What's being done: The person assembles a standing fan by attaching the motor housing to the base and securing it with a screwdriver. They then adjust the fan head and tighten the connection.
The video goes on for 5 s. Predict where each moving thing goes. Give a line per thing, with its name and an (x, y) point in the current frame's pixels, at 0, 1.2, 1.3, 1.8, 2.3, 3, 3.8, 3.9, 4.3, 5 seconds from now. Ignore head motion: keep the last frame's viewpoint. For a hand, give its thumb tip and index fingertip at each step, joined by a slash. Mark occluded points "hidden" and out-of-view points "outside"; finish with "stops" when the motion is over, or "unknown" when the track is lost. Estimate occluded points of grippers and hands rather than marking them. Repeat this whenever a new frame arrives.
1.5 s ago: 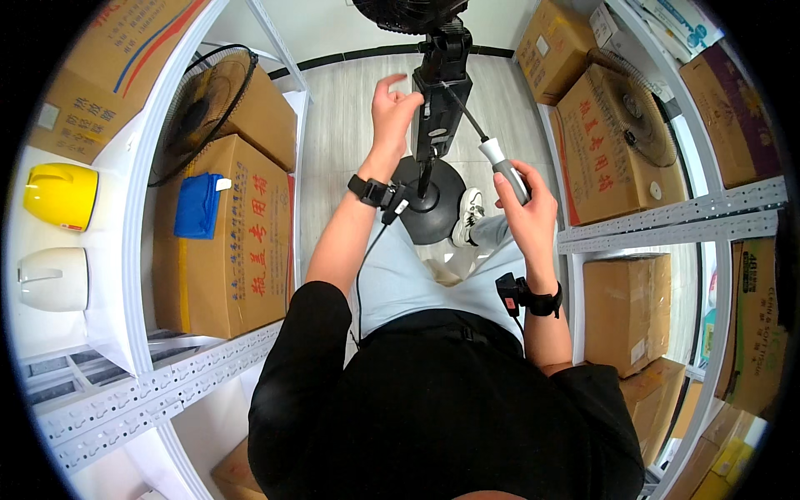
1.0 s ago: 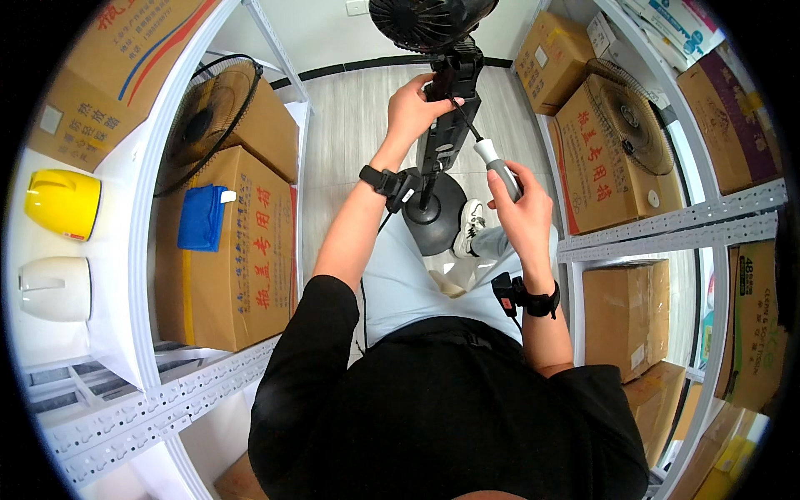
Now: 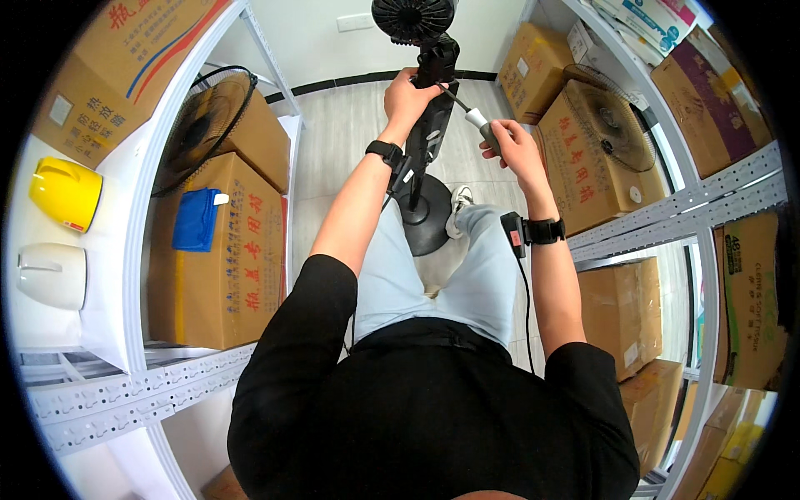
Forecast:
right hand: (488, 128)/(489, 125) (502, 122)/(503, 121) stops

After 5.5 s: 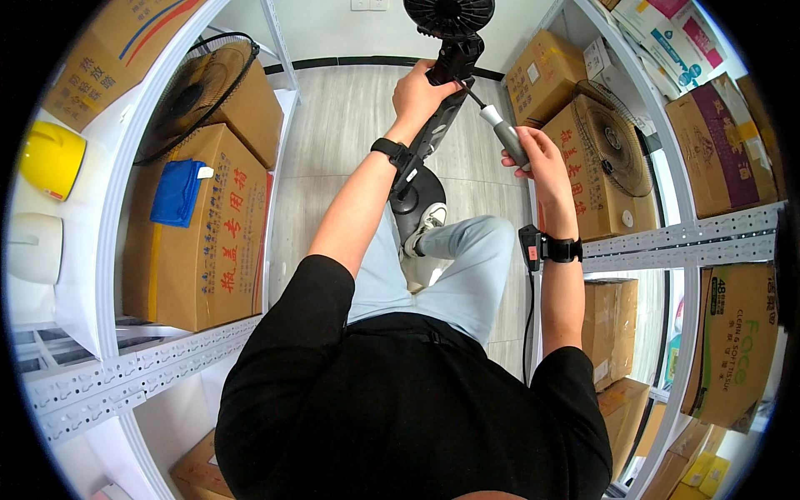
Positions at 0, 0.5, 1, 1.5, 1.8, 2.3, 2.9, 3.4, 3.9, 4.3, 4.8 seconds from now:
grey and white screwdriver: (492, 116) (493, 117) (492, 117) (494, 177) (454, 202) (449, 200) (449, 204) (447, 205) (439, 200) (432, 193) (433, 191)
left hand: (461, 86)/(436, 66) (461, 85)/(436, 66) (460, 85)/(434, 65) (405, 137)/(406, 136) (411, 169)/(416, 169) stops
right hand: (517, 131)/(514, 131) (513, 138)/(516, 131) (507, 142)/(512, 133) (503, 196)/(499, 190) (469, 216)/(464, 213) (461, 215)/(457, 210) (462, 218)/(456, 215) (459, 220)/(456, 216) (447, 215)/(448, 211) (443, 206)/(440, 205) (446, 204)/(445, 203)

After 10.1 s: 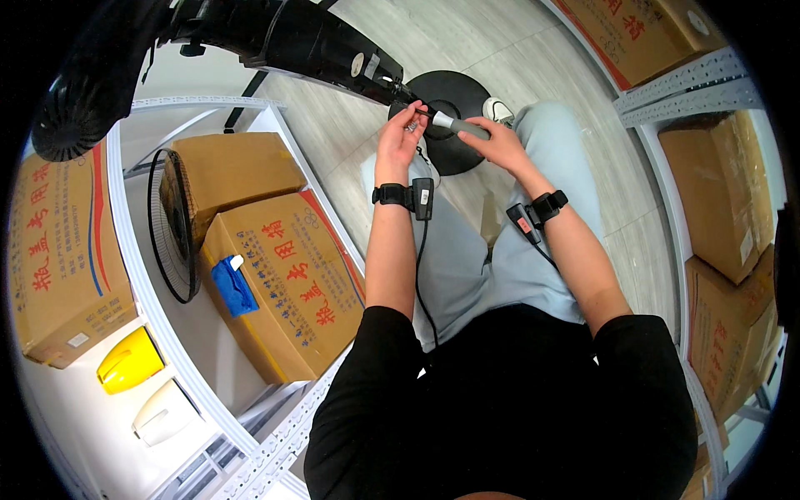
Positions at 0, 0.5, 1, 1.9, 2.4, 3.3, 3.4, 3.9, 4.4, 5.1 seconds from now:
grey and white screwdriver: (444, 120) (465, 118) (462, 124) (468, 121) (457, 115) (433, 104) stops
small metal screws: (411, 126) (405, 127) (399, 128) (398, 121) (397, 116) (398, 109) (400, 107) hidden hidden hidden
left hand: (410, 107)/(417, 103) (400, 109)/(406, 102) (384, 106)/(396, 109) (396, 99)/(406, 97) (383, 95)/(395, 91) (384, 93)/(391, 80) (387, 92)/(394, 79) (391, 91)/(397, 79) stops
right hand: (461, 135)/(467, 123) (486, 132)/(486, 120) (485, 138)/(484, 128) (490, 136)/(492, 125) (484, 137)/(485, 113) (457, 123)/(461, 100) (455, 120)/(462, 100) (461, 115)/(467, 96) stops

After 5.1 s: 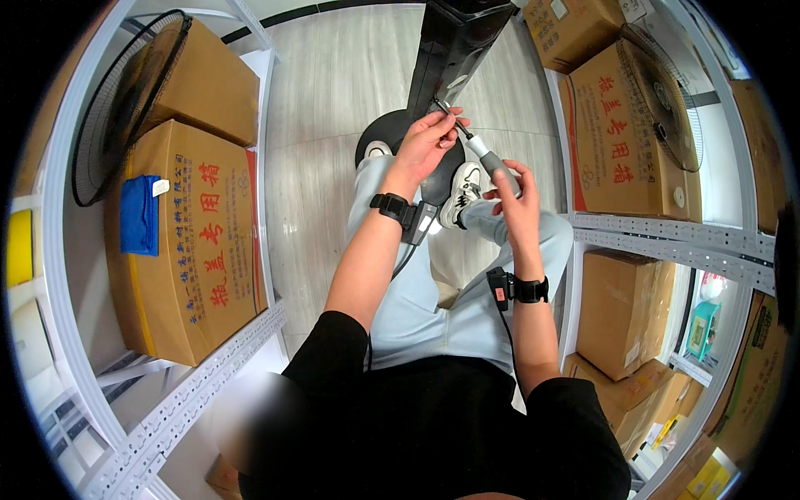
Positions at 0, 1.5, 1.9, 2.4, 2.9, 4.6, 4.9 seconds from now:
left hand: (450, 117)/(461, 110) (448, 117)/(458, 110) (447, 117)/(456, 111) (445, 117)/(454, 110) (446, 116)/(455, 112) (435, 126)/(442, 121) (434, 126)/(442, 121)

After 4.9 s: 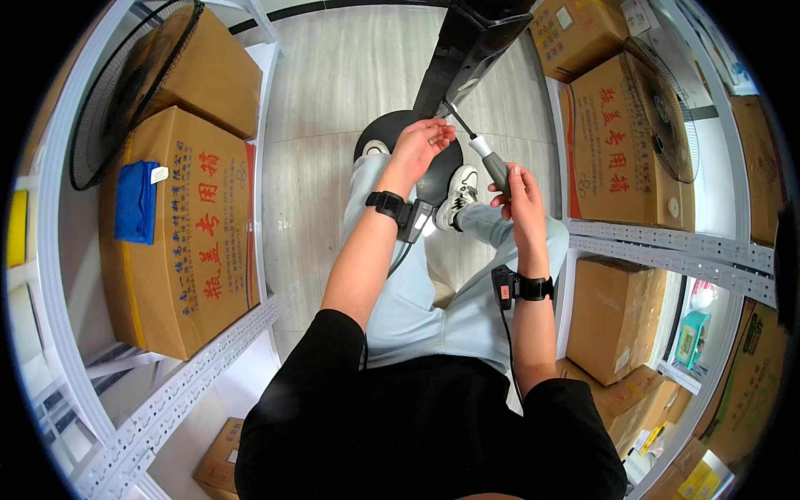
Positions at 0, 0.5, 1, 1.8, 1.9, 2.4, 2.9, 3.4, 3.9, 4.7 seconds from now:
grey and white screwdriver: (481, 147) (483, 147) (494, 171) (499, 181) (498, 181) (491, 183) (482, 177) (485, 172) (499, 152) (489, 134)
small metal screws: (432, 141) (434, 142) hidden hidden hidden (432, 147) (425, 143) (432, 137) (456, 116) (466, 121)
left hand: (438, 127)/(446, 122) (440, 125)/(446, 122) (442, 124)/(448, 125) (448, 128)/(452, 119) (447, 128)/(451, 120) (442, 128)/(448, 127) (434, 122)/(440, 122) (439, 114)/(444, 114) (461, 93)/(465, 89) (466, 100)/(479, 97)
right hand: (504, 171)/(503, 165) (503, 172)/(505, 167) (508, 194)/(511, 183) (510, 208)/(516, 195) (509, 210)/(517, 196) (500, 212)/(510, 198) (493, 203)/(499, 191) (494, 199)/(501, 187) (504, 183)/(516, 170) (501, 157)/(498, 154)

